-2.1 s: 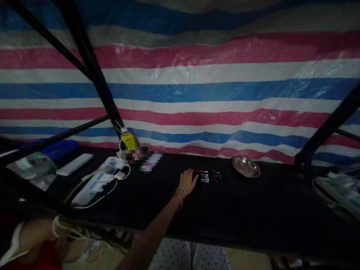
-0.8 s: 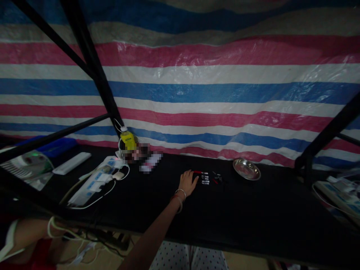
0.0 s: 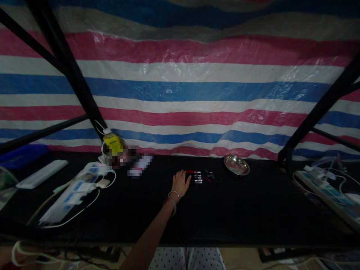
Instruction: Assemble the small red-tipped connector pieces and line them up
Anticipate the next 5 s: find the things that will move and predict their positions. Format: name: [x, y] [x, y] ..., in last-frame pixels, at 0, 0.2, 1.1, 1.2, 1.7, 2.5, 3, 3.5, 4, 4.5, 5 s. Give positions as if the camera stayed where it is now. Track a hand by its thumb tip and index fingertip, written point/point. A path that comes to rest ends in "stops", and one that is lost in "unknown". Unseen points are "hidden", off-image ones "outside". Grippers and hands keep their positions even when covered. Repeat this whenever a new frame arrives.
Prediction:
left hand: [190, 176]/[187, 172] [190, 176]/[187, 171] [209, 175]/[212, 177] [209, 176]/[212, 179] [208, 177]/[210, 181] [199, 193]/[203, 189] [198, 195]/[200, 194] [199, 194]/[200, 195] [197, 193]/[198, 193] [198, 193]/[201, 194] [198, 193]/[201, 195]

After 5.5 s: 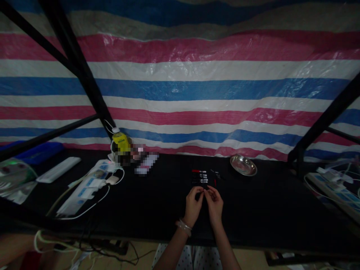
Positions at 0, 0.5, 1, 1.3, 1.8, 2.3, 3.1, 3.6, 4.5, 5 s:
left hand: [202, 192]/[204, 190] [196, 189]/[191, 180] [194, 187]/[191, 180] [190, 182]/[187, 181] [191, 182]/[189, 181] [192, 183]/[190, 182] [191, 181]/[191, 181] [193, 181]/[193, 182] [190, 183]/[193, 184] [190, 183]/[191, 181]
right hand: [205, 191]/[207, 187] [212, 181]/[214, 180] [211, 181]/[213, 179] [210, 181]/[212, 178] [211, 181]/[213, 177] [208, 181]/[210, 176] [204, 177]/[204, 173] [206, 186]/[206, 184] [206, 186]/[206, 183] [222, 181]/[222, 178]

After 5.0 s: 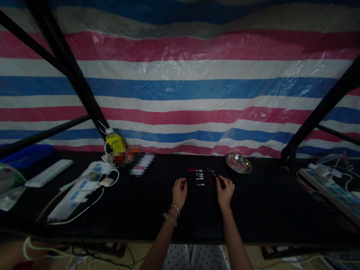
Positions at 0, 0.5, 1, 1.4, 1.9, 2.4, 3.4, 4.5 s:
left hand: [186, 182]/[187, 180] [186, 183]/[188, 182] [199, 172]/[202, 170] [208, 171]/[212, 171] [207, 170]/[208, 171] [211, 170]/[217, 167] [220, 179]/[223, 176] [201, 182]/[200, 173]
right hand: [218, 179]/[218, 176] [215, 179]/[215, 173] [213, 178]/[213, 176] [221, 177]/[221, 171] [221, 176]/[220, 173] [221, 176]/[220, 173] [223, 176]/[224, 174] [204, 180]/[207, 179]

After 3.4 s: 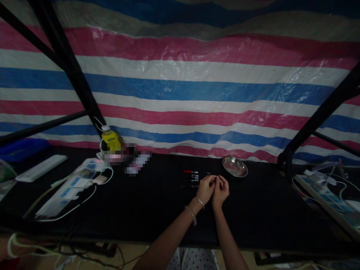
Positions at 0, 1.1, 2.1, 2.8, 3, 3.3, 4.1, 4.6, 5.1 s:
left hand: [215, 181]/[219, 179] [195, 184]/[195, 175] [187, 180]/[185, 177] [185, 177]/[185, 176] [184, 178]/[184, 176] [183, 178]/[182, 176] [181, 180]/[182, 179] [181, 180]/[182, 179] [188, 183]/[185, 179]
right hand: [218, 178]/[219, 176] [199, 182]/[202, 181] [202, 180]/[204, 178] [198, 182]/[200, 179] [199, 181]/[204, 174] [199, 179]/[199, 176] [198, 182]/[198, 182] [199, 182]/[198, 183] [207, 181]/[207, 179]

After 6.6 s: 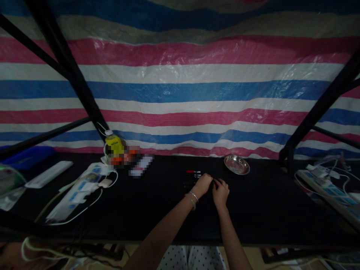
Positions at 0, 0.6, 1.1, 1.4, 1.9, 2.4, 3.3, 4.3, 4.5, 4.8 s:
right hand: [215, 184]/[213, 179] [213, 186]/[212, 183] [212, 185]/[211, 183] [212, 185]/[211, 184] [212, 185]/[211, 184] [218, 182]/[218, 176] [201, 179]/[202, 179] [202, 179]/[202, 180] [201, 179]/[201, 181] [197, 180]/[199, 181]

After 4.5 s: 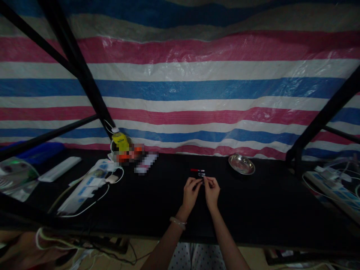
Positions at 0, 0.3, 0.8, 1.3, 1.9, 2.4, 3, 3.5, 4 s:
left hand: [200, 183]/[203, 180] [199, 183]/[201, 179] [197, 181]/[192, 173] [190, 181]/[187, 175] [191, 181]/[188, 175] [193, 180]/[190, 173] [192, 180]/[191, 174] [192, 180]/[191, 174] [189, 179]/[189, 174]
right hand: [205, 178]/[205, 180] [202, 179]/[203, 179] [207, 177]/[208, 178] [213, 177]/[214, 176] [213, 176]/[213, 175] [211, 176]/[210, 174] [213, 175]/[212, 173] [211, 173]/[210, 172] [210, 174]/[209, 172]

